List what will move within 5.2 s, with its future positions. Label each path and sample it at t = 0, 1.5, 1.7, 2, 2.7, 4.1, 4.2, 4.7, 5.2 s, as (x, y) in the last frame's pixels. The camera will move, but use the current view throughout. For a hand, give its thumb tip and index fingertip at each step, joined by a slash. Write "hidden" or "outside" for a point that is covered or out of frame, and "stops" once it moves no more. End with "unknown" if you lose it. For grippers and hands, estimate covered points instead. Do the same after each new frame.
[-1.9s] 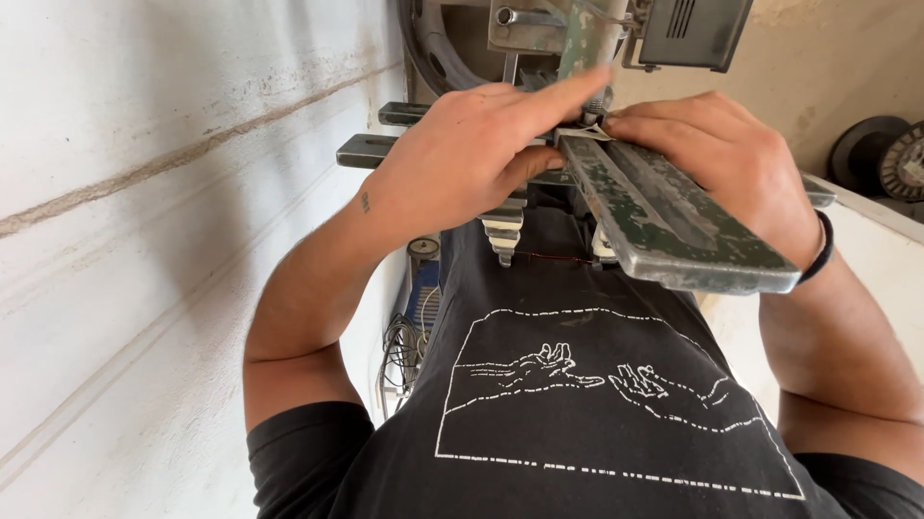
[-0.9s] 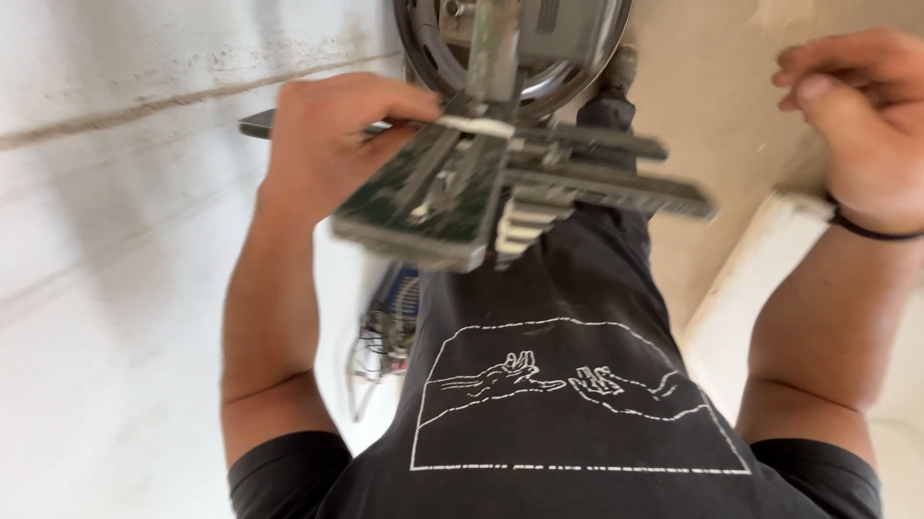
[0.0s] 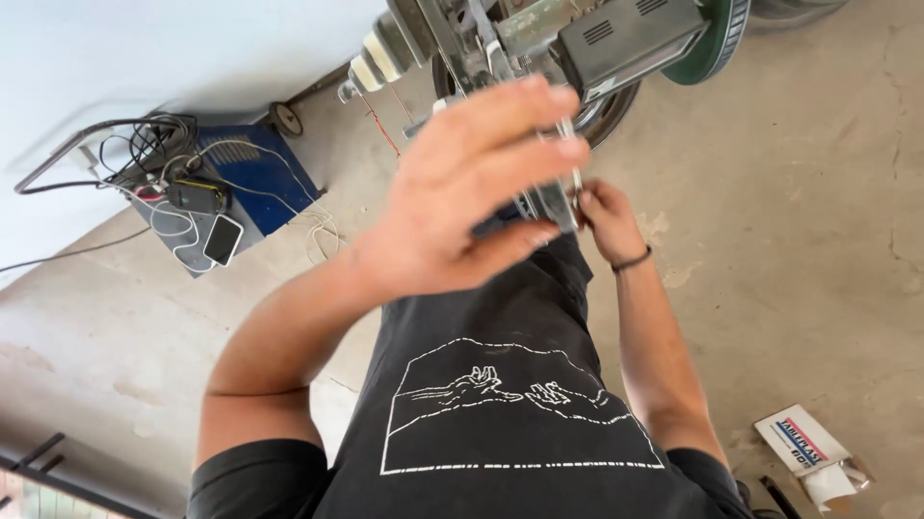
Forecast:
metal coil winding head with slotted arms and stepped forms: (469, 65) (470, 82) (480, 82) (489, 79) (492, 93) (516, 62) (512, 56) (534, 33) (548, 45)
rectangular copper wire loop: (383, 127) (383, 127) (383, 127) (383, 127) (383, 127) (383, 127) (383, 127) (383, 127) (371, 102)
left hand: (562, 219)/(573, 152) (574, 230)/(526, 200) (571, 218)/(533, 187) (569, 211)/(540, 180) (576, 208)/(548, 171) (581, 211)/(574, 222) (583, 217)/(570, 231) (439, 173)/(392, 139) (403, 161)/(417, 154)
right hand: (582, 193)/(572, 197) (628, 53)/(617, 73) (624, 49)/(607, 75) (620, 54)/(621, 71) (757, 222)/(653, 192) (559, 92)/(551, 78) (564, 93)/(551, 66) (532, 190)/(543, 152) (511, 193)/(521, 171)

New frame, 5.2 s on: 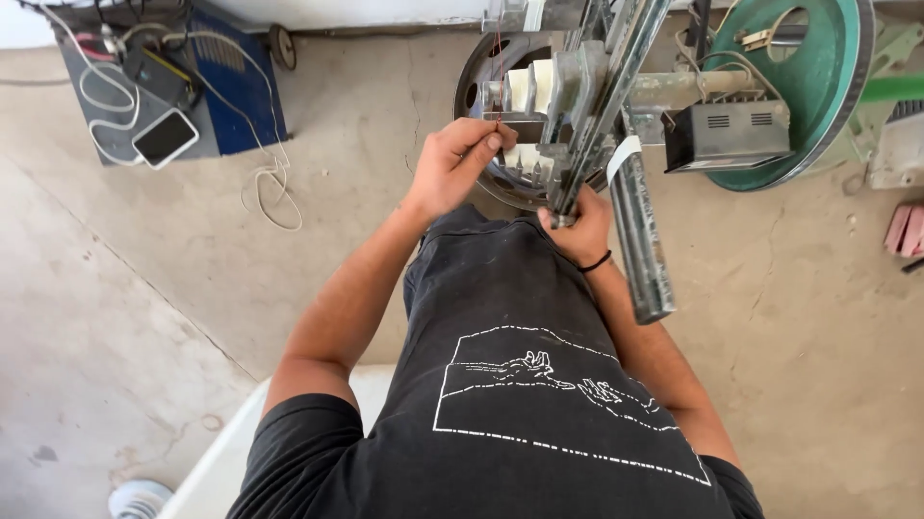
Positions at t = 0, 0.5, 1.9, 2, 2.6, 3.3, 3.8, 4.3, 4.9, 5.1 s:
metal coil winding head with slotted arms and stepped forms: (595, 101) (591, 105) (599, 14) (599, 14) (599, 14) hidden hidden hidden hidden hidden
steel combination wrench: hidden hidden (620, 311) (574, 325) (497, 463) outside outside outside outside outside
rectangular copper wire loop: (498, 72) (485, 76) (407, 318) (437, 372) outside outside outside hidden hidden hidden
left hand: (497, 138)/(510, 138) (478, 106)/(496, 119) (392, 362)/(409, 350) (427, 417)/(443, 401) outside outside outside outside outside outside
right hand: (541, 210)/(554, 195) (550, 220)/(557, 211) (579, 337)/(562, 326) (548, 359)/(527, 338) (485, 482)/(489, 475) outside outside outside outside outside

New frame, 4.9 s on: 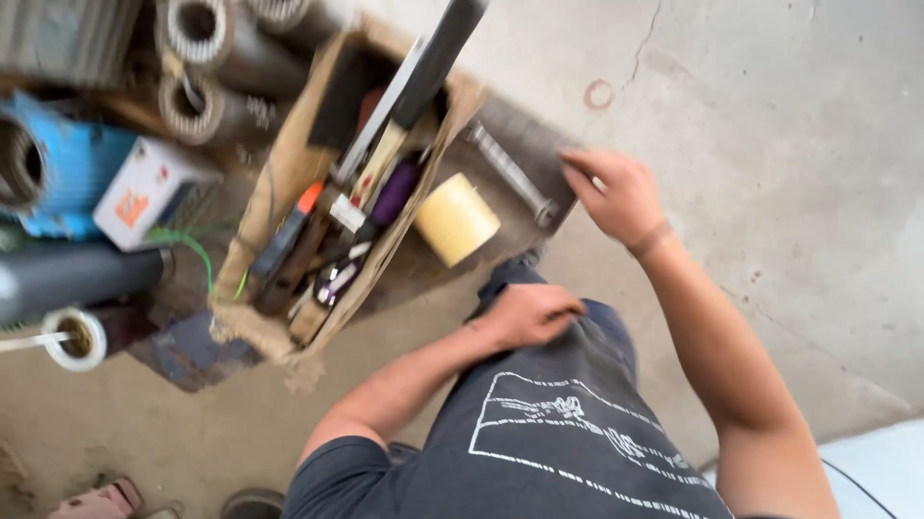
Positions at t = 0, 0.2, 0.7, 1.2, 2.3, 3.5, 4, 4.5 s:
left hand: (577, 314)/(584, 309) (747, 281)/(746, 279) (847, 88)/(822, 86) outside outside outside unknown
right hand: (579, 170)/(567, 155) (779, 205)/(778, 199) outside outside outside unknown

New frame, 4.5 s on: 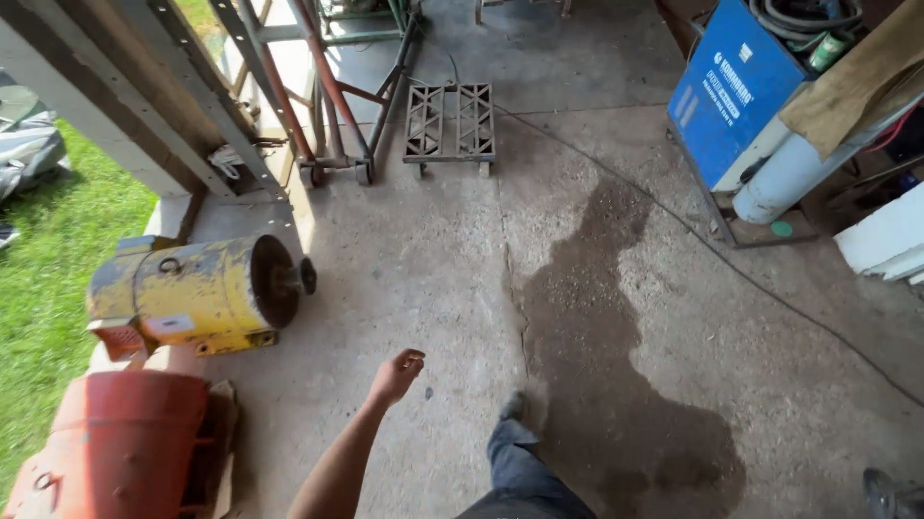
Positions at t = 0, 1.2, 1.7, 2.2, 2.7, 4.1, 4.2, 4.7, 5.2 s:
left hand: (421, 367)/(424, 363) (526, 42)/(524, 50) (497, 18)/(493, 28) outside outside outside outside outside outside

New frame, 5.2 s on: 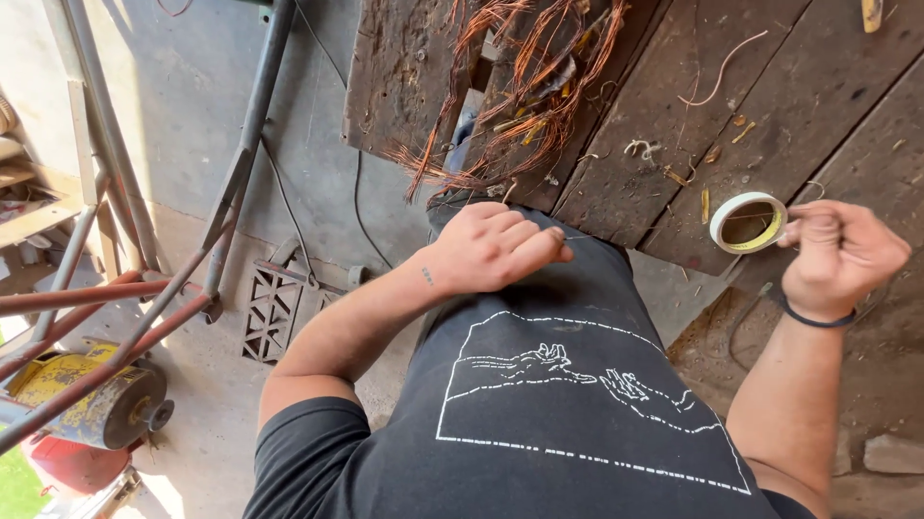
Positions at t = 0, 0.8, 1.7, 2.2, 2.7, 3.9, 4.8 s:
long thin copper wire strand: (758, 219) (583, 236) (577, 242) (632, 238) (487, 185) (530, 193) (325, 130)
left hand: (569, 249)/(541, 237) (557, 244)/(554, 246) (557, 245)/(557, 248) (540, 246)/(538, 248) (452, 212)/(465, 205) (513, 185)/(533, 175) (368, 129)/(400, 147)
right hand: (828, 202)/(806, 207) (616, 213)/(607, 229) (590, 237)/(589, 238) (889, 184)/(886, 190) (634, 176)/(627, 184) (544, 200)/(552, 209) (672, 220)/(672, 227)

